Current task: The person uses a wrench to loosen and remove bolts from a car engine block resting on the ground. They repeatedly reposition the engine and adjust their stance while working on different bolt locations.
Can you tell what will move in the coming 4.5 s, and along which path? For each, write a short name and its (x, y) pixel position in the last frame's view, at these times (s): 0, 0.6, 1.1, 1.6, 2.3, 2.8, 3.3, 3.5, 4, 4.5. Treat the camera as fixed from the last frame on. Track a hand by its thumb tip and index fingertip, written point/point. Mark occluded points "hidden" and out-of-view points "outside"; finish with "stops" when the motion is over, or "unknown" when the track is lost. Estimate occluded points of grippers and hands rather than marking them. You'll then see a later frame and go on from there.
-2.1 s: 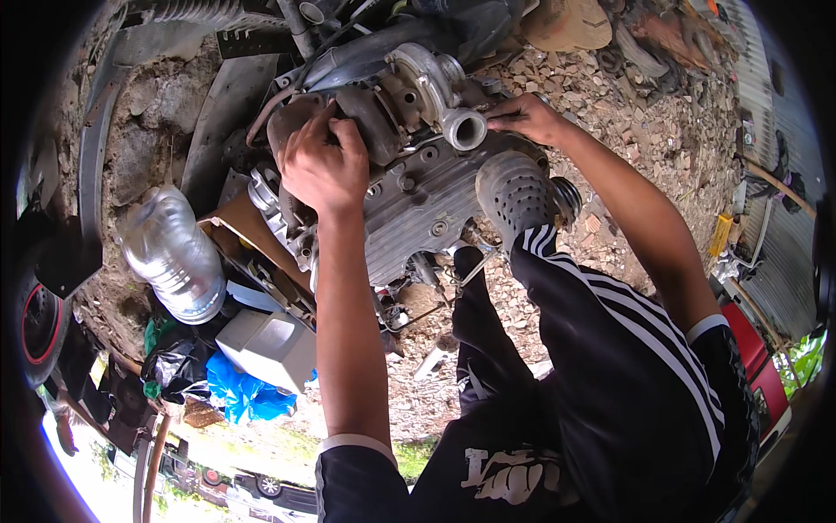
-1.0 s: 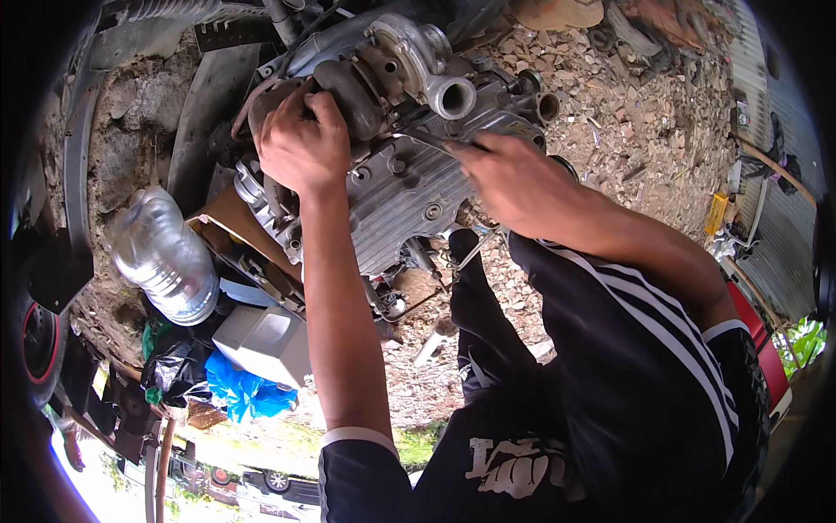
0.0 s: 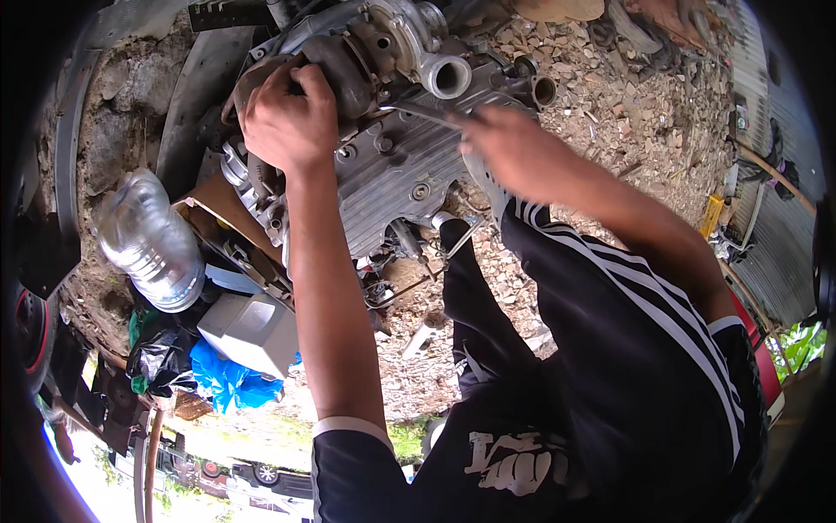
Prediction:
silver ring wrench: (441, 118) (463, 88) (426, 86) (467, 120) (477, 78) (440, 126) (461, 93) (449, 88) (442, 114) (459, 93)
right hand: (467, 144)/(460, 113) (504, 87)/(492, 79) (470, 74)/(472, 58) (513, 125)/(489, 104) (487, 82)/(475, 73) (479, 164)/(459, 126) (505, 99)/(493, 83) (489, 89)/(482, 74) (472, 129)/(462, 105) (508, 99)/(497, 83)

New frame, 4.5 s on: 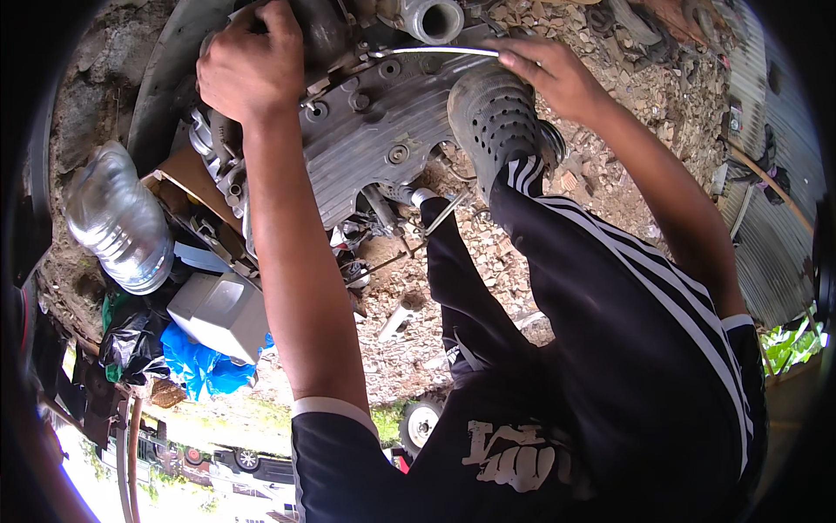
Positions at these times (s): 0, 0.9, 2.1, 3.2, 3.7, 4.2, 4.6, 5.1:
silver ring wrench: (447, 50) (418, 41) (449, 32) (449, 44) (412, 44) (459, 66) (444, 41) (423, 46)
left hand: (262, 7)/(248, 20) outside/(258, 11) outside/(257, 11) outside (269, 2)/(261, 6) (270, 1)/(265, 3) outside/(257, 6) (263, 2)/(257, 10)
right hand: (502, 58)/(489, 43) (467, 29)/(463, 24) (496, 35)/(483, 20) (492, 48)/(480, 31) (459, 39)/(460, 29) (492, 82)/(484, 63) (492, 41)/(480, 31) (471, 41)/(459, 29)

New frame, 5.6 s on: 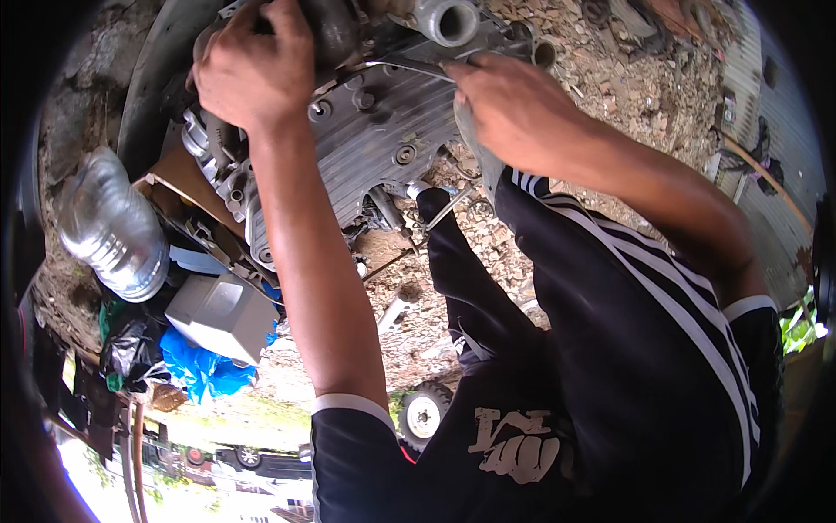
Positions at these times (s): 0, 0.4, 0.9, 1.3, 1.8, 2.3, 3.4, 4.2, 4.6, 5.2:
silver ring wrench: (428, 69) (446, 47) (409, 42) (442, 78) (434, 47) (412, 66) (425, 54) (446, 41) (432, 33) (465, 42)
right hand: (464, 94)/(464, 76) (487, 50)/(479, 38) (455, 42)/(448, 27) (494, 101)/(477, 80) (486, 46)/(478, 37) (459, 87)/(442, 65) (463, 64)/(457, 53) (480, 43)/(474, 34) (461, 27)/(462, 17) (504, 49)/(495, 38)

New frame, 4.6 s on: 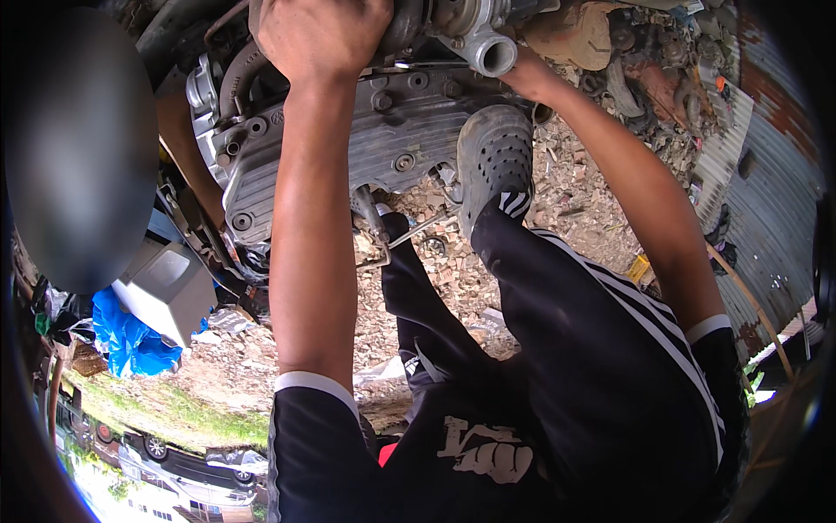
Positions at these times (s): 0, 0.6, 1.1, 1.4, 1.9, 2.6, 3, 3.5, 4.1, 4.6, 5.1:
silver ring wrench: (451, 65) (481, 80) (458, 69) (453, 66) (449, 66) (487, 85) (456, 71) (448, 63) (442, 69) (460, 88) (448, 66)
right hand: (479, 67)/(481, 59) (514, 95)/(508, 84) (487, 80)/(486, 69) (498, 77)/(496, 67) (483, 71)/(482, 64) (529, 98)/(521, 87) (504, 78)/(497, 74) (499, 68)/(490, 65) (477, 77)/(476, 65) (500, 112)/(490, 92) (490, 70)/(485, 65)

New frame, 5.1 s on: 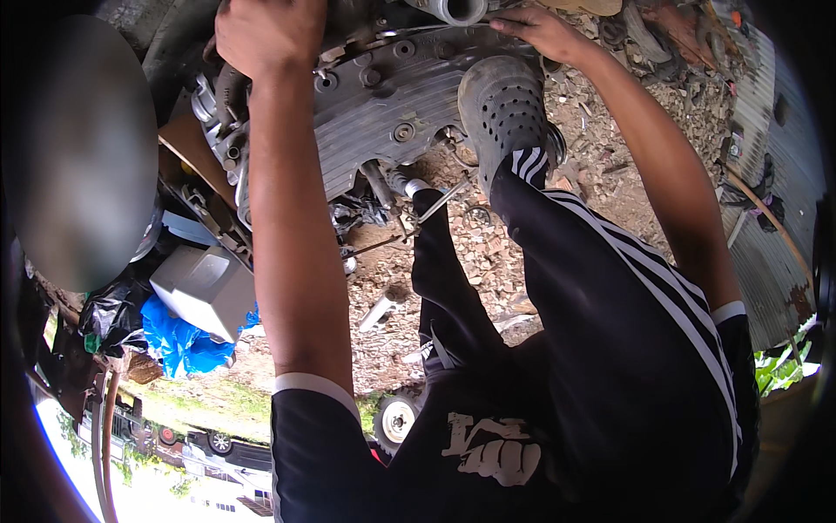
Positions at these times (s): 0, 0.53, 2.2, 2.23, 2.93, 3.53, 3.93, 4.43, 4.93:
silver ring wrench: (447, 27) (421, 57) (459, 27) (453, 27) (424, 53) (451, 32) (433, 30) (471, 71) (456, 32)
right hand: (490, 23)/(486, 20) (455, 99)/(460, 85) (500, 32)/(498, 24) (497, 29)/(496, 21) (464, 92)/(456, 72) (488, 34)/(478, 19) (473, 29)/(470, 17) (513, 94)/(505, 79) (500, 38)/(498, 26)

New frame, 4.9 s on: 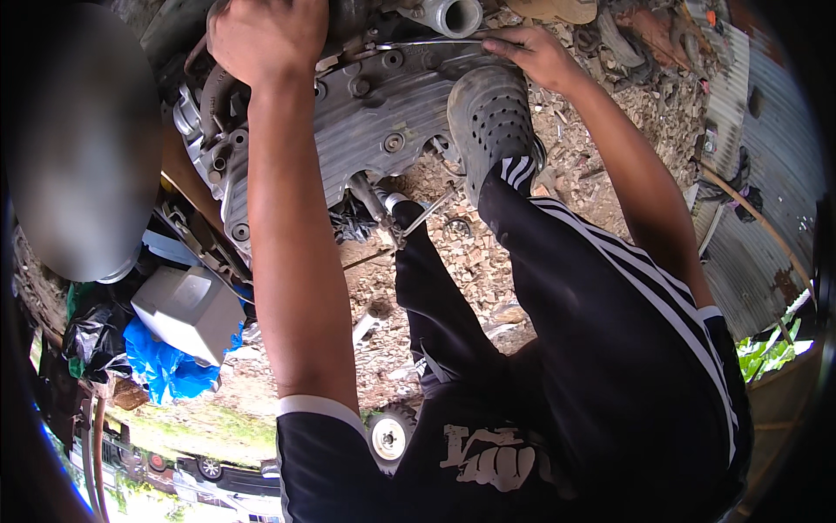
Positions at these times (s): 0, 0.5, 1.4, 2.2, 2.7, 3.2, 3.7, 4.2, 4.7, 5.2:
silver ring wrench: (441, 42) (443, 29) (437, 36) (460, 42) (428, 38) (431, 61) (429, 39) (423, 41) (449, 36) (430, 36)
right hand: (485, 48)/(482, 36) (471, 34)/(472, 26) (480, 46)/(465, 32) (500, 56)/(499, 47) (462, 39)/(457, 31) (473, 81)/(461, 62) (468, 48)/(459, 35) (457, 47)/(456, 37) (483, 35)/(468, 28) (462, 41)/(455, 28)

